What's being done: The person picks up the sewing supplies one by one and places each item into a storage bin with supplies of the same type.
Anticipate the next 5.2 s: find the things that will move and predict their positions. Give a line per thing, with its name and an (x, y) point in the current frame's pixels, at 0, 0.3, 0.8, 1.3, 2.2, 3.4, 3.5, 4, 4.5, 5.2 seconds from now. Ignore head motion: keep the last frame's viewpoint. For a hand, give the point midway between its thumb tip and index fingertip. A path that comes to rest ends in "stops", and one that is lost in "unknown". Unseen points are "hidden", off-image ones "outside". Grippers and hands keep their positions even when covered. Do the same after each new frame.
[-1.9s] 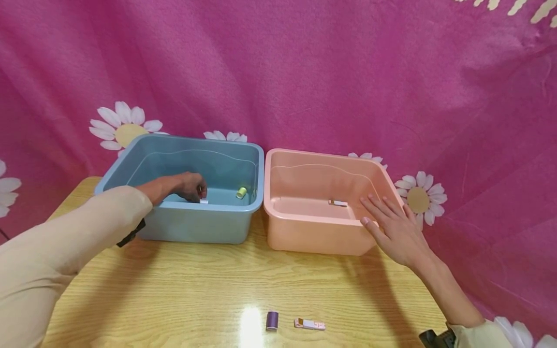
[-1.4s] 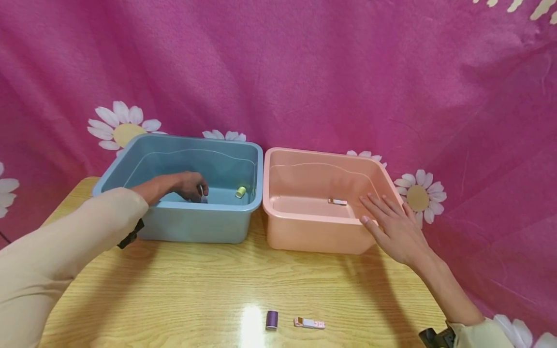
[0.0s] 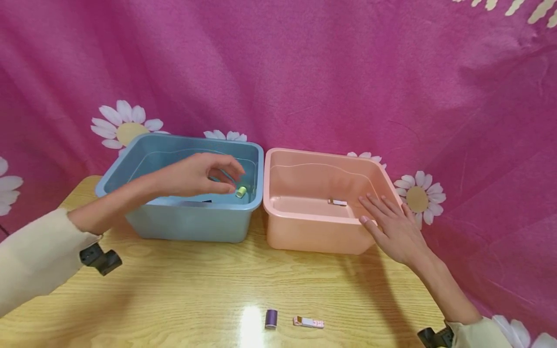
purple thread spool: (271, 318) (271, 318) (271, 318) (271, 318) (271, 318) (273, 298) (272, 289) (268, 237) (253, 181) (218, 154)
left hand: (244, 185) (264, 213) (278, 244) (280, 279) (280, 303) (278, 296) (278, 288) (273, 237) (258, 185) (225, 159)

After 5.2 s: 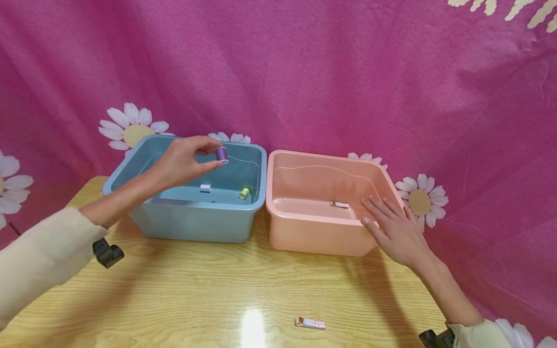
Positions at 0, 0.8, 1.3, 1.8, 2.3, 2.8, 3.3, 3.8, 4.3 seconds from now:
purple thread spool: (222, 155) (211, 160) (209, 179) (208, 185) (205, 188) (201, 194) (204, 195) stops
left hand: (228, 159) (217, 164) (216, 181) (216, 187) (212, 190) (208, 195) (210, 196) (213, 197) (214, 198)

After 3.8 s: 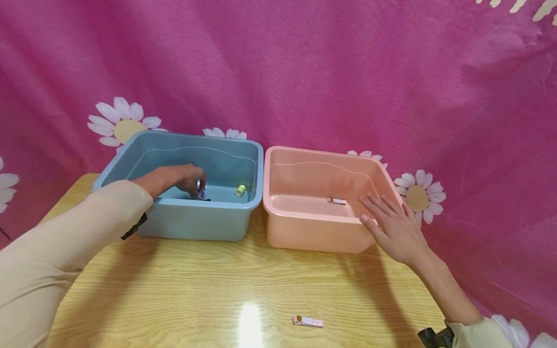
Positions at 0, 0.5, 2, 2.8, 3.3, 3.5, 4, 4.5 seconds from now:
left hand: (208, 195) (210, 196) (215, 183) (221, 167) (209, 160) (204, 161) (193, 175) (179, 186)

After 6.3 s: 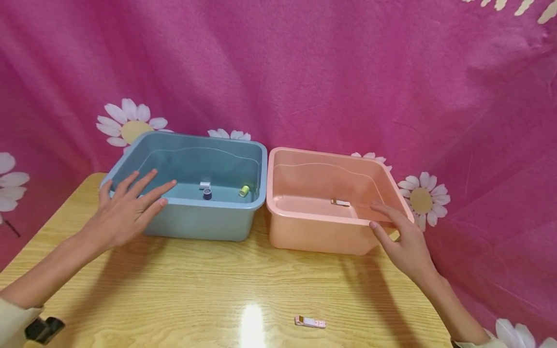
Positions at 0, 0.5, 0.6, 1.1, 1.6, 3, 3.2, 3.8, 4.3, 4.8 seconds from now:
small pink and white needle packet: (310, 322) (310, 322) (310, 322) (310, 322) (310, 322) (310, 323) (310, 323) (311, 316) (322, 290) (335, 261)
right hand: (369, 214) (366, 235) (361, 241) (334, 271) (317, 299) (309, 320) (309, 319) (312, 311) (322, 287) (336, 261)

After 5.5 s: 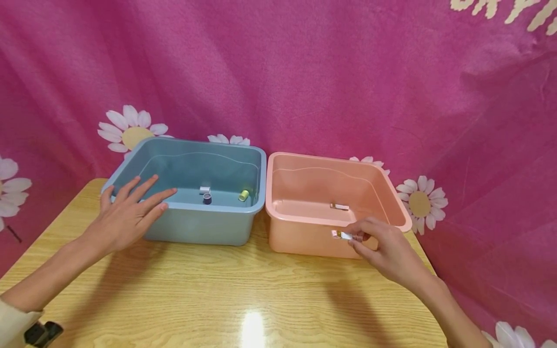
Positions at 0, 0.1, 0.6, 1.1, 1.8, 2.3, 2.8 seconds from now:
small pink and white needle packet: (346, 236) (348, 231) (350, 213) (347, 202) (345, 193) (337, 192) (334, 196)
right hand: (347, 237) (349, 234) (352, 217) (349, 204) (348, 196) (342, 195) (337, 198)

